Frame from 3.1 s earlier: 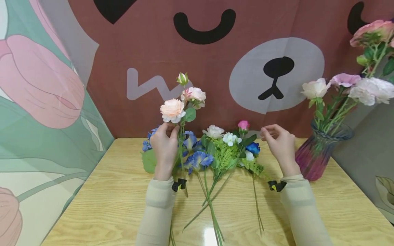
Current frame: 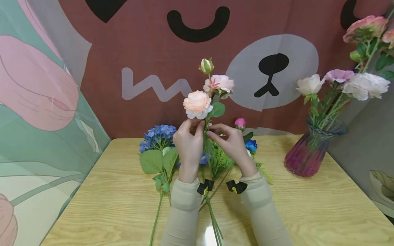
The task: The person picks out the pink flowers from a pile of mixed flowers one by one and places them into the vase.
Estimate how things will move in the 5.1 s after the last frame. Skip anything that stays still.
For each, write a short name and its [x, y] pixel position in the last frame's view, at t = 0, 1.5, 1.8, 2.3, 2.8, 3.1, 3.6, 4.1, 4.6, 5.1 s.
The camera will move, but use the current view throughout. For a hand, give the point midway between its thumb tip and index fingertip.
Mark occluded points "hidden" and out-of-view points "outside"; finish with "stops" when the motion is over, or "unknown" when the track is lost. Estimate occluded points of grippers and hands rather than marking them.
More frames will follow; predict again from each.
pale pink peony spray with bud: [199, 106] [207, 106] [209, 105] [225, 99] [230, 97] [232, 96] [238, 95] [247, 93] [257, 91] [267, 85]
left hand: [205, 121] [211, 121] [213, 120] [206, 121] [200, 122] [197, 123] [190, 125] [184, 128] [173, 131] [164, 131]
right hand: [210, 132] [213, 131] [216, 130] [227, 126] [231, 125] [233, 124] [237, 123] [244, 121] [252, 119] [261, 114]

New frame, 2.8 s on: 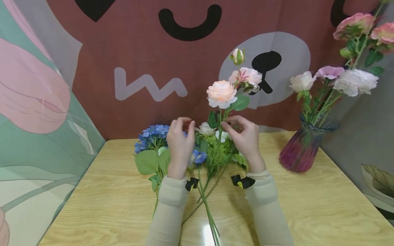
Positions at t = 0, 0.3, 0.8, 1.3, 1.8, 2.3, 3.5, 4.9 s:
pale pink peony spray with bud: [223, 96] [226, 95] [232, 94] [240, 91] [250, 90] [260, 83] [297, 59] hidden
left hand: [194, 121] [191, 123] [185, 124] [179, 127] [167, 131] [159, 131] [144, 139] unknown
right hand: [225, 123] [228, 122] [231, 121] [238, 119] [246, 117] [255, 112] [287, 93] unknown

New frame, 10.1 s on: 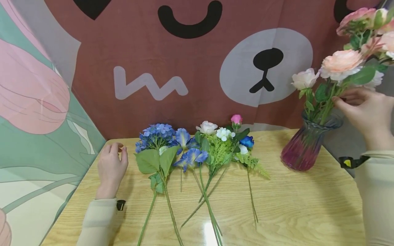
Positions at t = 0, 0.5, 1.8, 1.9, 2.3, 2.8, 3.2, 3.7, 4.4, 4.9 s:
pale pink peony spray with bud: [342, 66] [340, 72] [328, 85] [327, 85] [320, 88] stops
left hand: [124, 148] [124, 148] [125, 148] [125, 148] [125, 148] [125, 148] [125, 148] [126, 148] [147, 138] [170, 133]
right hand: [342, 97] [340, 103] [329, 114] [329, 114] [328, 111] [329, 110] [328, 110] [332, 110] [339, 108] [310, 114]

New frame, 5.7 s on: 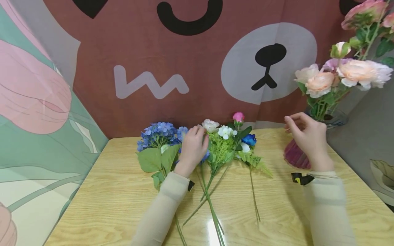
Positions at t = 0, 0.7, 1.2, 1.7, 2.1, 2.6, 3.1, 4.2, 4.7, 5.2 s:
bright pink rosebud stem: [238, 128] [238, 128] [238, 128] [236, 128] [237, 128] [236, 127] [234, 120] [233, 99] [232, 91] [231, 90]
left hand: [209, 134] [233, 134] [239, 137] [238, 139] [237, 138] [236, 138] [234, 131] [235, 103] [233, 95] [232, 95]
right hand: [290, 120] [284, 121] [283, 121] [284, 121] [284, 120] [285, 121] [284, 121] [283, 119] [274, 115] [259, 114]

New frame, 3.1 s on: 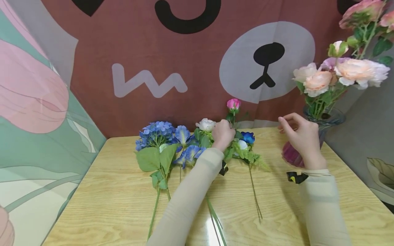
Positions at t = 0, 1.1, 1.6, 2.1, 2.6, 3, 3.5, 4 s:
bright pink rosebud stem: [233, 120] [232, 98] [230, 91] [229, 90] [227, 92] stops
left hand: [232, 130] [233, 102] [232, 94] [230, 95] [228, 95] [227, 93] [226, 93] [226, 89]
right hand: [282, 120] [281, 118] [272, 114] [257, 113] [244, 109] [238, 112] [235, 112] [237, 109]

